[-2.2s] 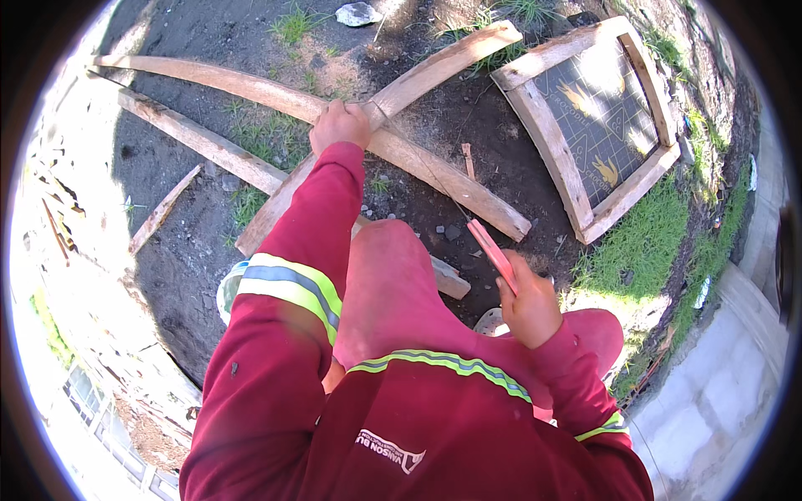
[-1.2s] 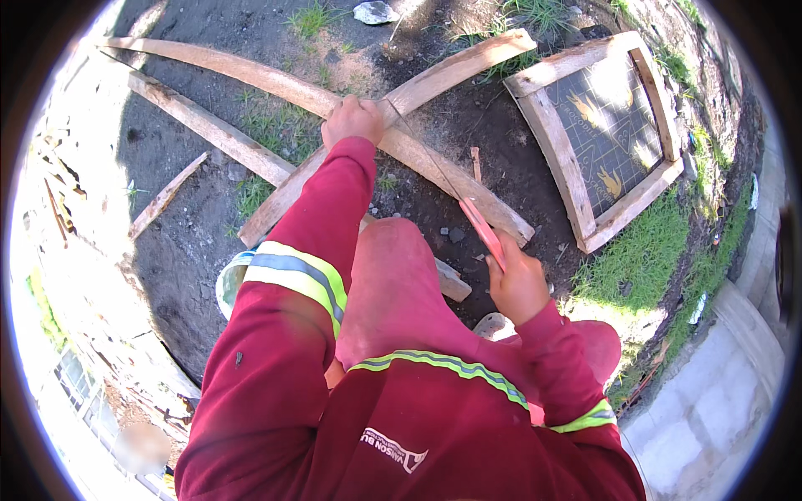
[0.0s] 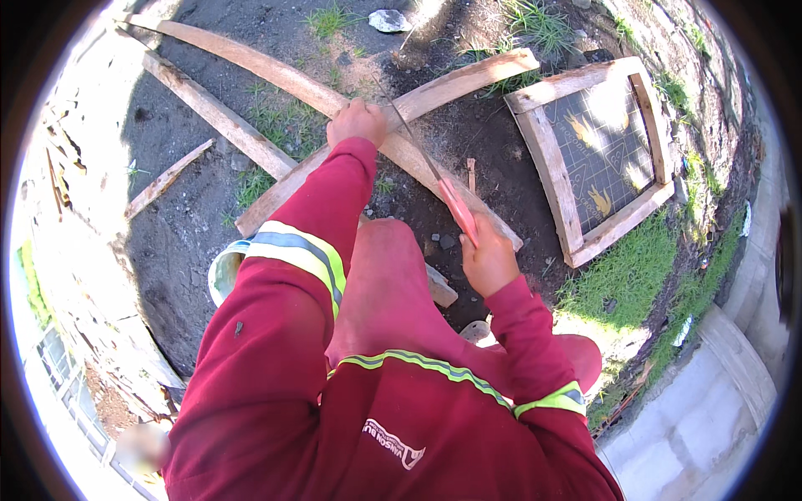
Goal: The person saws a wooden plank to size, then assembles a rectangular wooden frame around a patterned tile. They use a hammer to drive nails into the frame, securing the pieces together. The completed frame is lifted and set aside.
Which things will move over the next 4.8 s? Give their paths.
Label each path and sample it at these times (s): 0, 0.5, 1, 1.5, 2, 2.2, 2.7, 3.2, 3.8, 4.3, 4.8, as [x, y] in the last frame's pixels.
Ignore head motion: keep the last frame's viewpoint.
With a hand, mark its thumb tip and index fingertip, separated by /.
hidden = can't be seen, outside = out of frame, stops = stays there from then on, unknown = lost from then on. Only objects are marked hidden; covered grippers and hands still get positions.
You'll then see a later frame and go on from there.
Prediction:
hand saw with red handle: [442, 182] [443, 187] [454, 207] [468, 223] [478, 241] [430, 162] [426, 152] [423, 146] [427, 158] [430, 161] [417, 142]
right hand: [467, 237]/[473, 214] [467, 246]/[471, 226] [478, 264]/[484, 241] [490, 280]/[496, 257] [496, 296]/[502, 268] [454, 218]/[459, 202] [448, 204]/[453, 188] [447, 200]/[452, 185] [452, 219]/[457, 202] [456, 222]/[461, 205] [440, 195]/[447, 176]

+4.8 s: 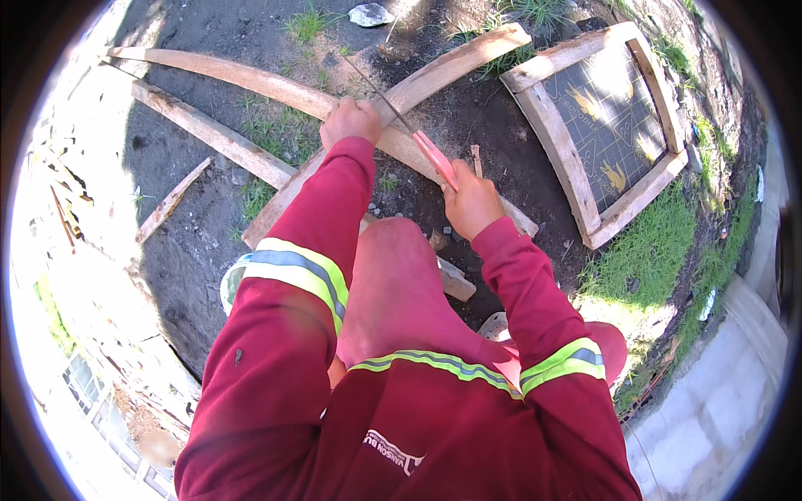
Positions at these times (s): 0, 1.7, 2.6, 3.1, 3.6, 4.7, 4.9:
hand saw with red handle: [415, 134] [423, 137] [433, 154] [430, 147] [427, 143] [444, 163] [487, 215]
right hand: [446, 187]/[451, 167] [484, 235]/[491, 225] [458, 201]/[470, 196] [458, 195]/[466, 185] [457, 192]/[466, 184] [474, 213]/[481, 200] [507, 262]/[513, 240]

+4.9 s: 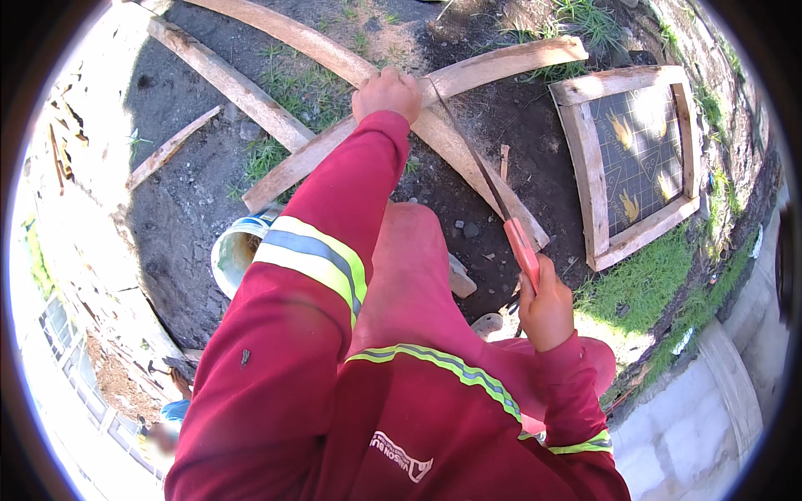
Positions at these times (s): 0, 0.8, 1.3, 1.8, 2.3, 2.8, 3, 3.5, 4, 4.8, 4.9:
hand saw with red handle: [510, 220] [496, 201] [495, 204] [494, 208] [504, 221] [508, 236] [467, 144] [461, 131] [458, 124] [507, 235] [470, 150]
right hand: [521, 271]/[531, 251] [507, 255]/[518, 239] [508, 262]/[518, 248] [507, 266]/[516, 251] [514, 276]/[525, 261] [519, 288]/[529, 271] [484, 204]/[496, 198] [477, 187]/[489, 179] [476, 178]/[487, 170] [513, 279]/[526, 259] [489, 213]/[501, 204]

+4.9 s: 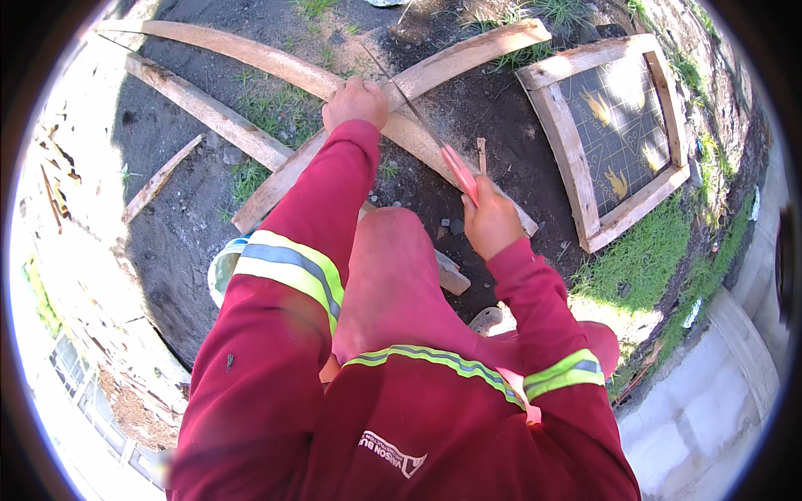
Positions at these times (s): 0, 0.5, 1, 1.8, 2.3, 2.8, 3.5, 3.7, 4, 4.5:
hand saw with red handle: [444, 148] [440, 140] [436, 146] [411, 127] [416, 128] [414, 128] [473, 233] [407, 120] [470, 216] [460, 199]
medium-length wooden plank: [391, 94] [390, 91] [389, 90] [366, 88] stops
left hand: [366, 84]/[359, 89] [363, 83]/[356, 89] [371, 78]/[358, 87] [372, 112]/[345, 83] stops
right hand: [470, 207]/[481, 197] [461, 189]/[472, 178] [451, 189]/[461, 180] [432, 176]/[444, 169] [441, 178]/[454, 170] [440, 183]/[452, 174] [485, 280]/[495, 263] [430, 169]/[445, 159] [482, 270]/[494, 255] [479, 253]/[489, 237]

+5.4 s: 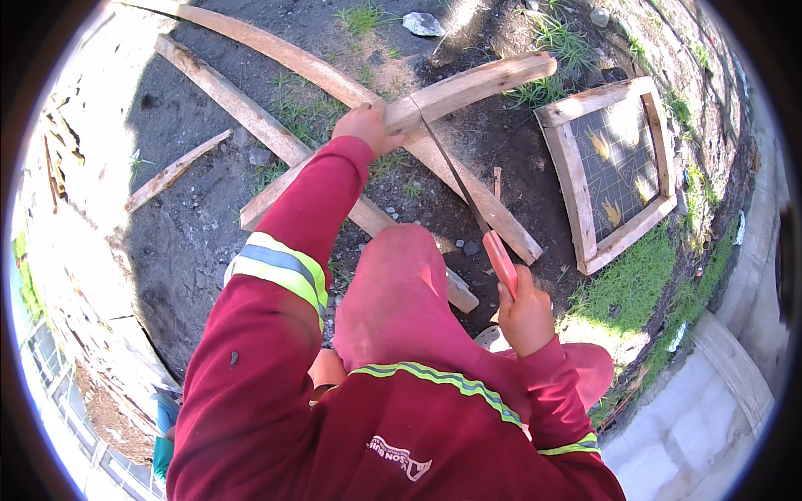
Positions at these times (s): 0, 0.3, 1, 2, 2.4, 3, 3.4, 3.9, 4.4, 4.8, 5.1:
hand saw with red handle: [489, 234] [473, 208] [457, 178] [440, 144] [450, 157] [445, 152] [437, 138] [435, 140] [442, 152] [438, 143] [485, 234]
right hand: [496, 283]/[508, 270] [486, 259]/[498, 246] [474, 229]/[484, 218] [458, 190]/[470, 185] [465, 204]/[478, 199] [463, 210]/[474, 201] [455, 187]/[466, 179] [455, 190]/[465, 186] [463, 212]/[474, 205] [460, 203]/[471, 196] [492, 276]/[502, 258]

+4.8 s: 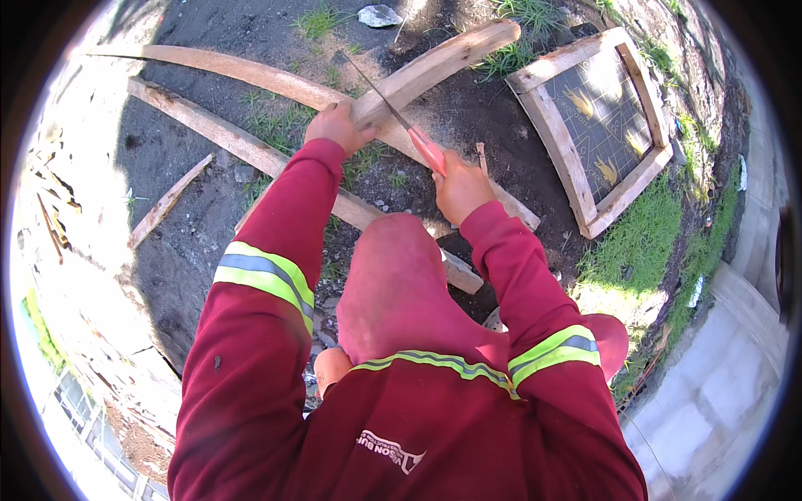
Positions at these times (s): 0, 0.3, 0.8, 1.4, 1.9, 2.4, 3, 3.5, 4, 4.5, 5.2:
hand saw with red handle: [411, 129] [472, 212] [452, 181] [416, 138] [420, 143] [430, 158] [478, 215] [449, 181] [451, 192] [442, 170] [412, 142]
right hand: [444, 184]/[453, 176] [486, 253]/[494, 234] [476, 233]/[486, 220] [447, 195]/[456, 185] [453, 203]/[463, 193] [461, 218]/[470, 208] [482, 244]/[490, 220] [474, 234]/[483, 216] [469, 247]/[481, 236] [467, 224]/[477, 209] [437, 187]/[446, 180]

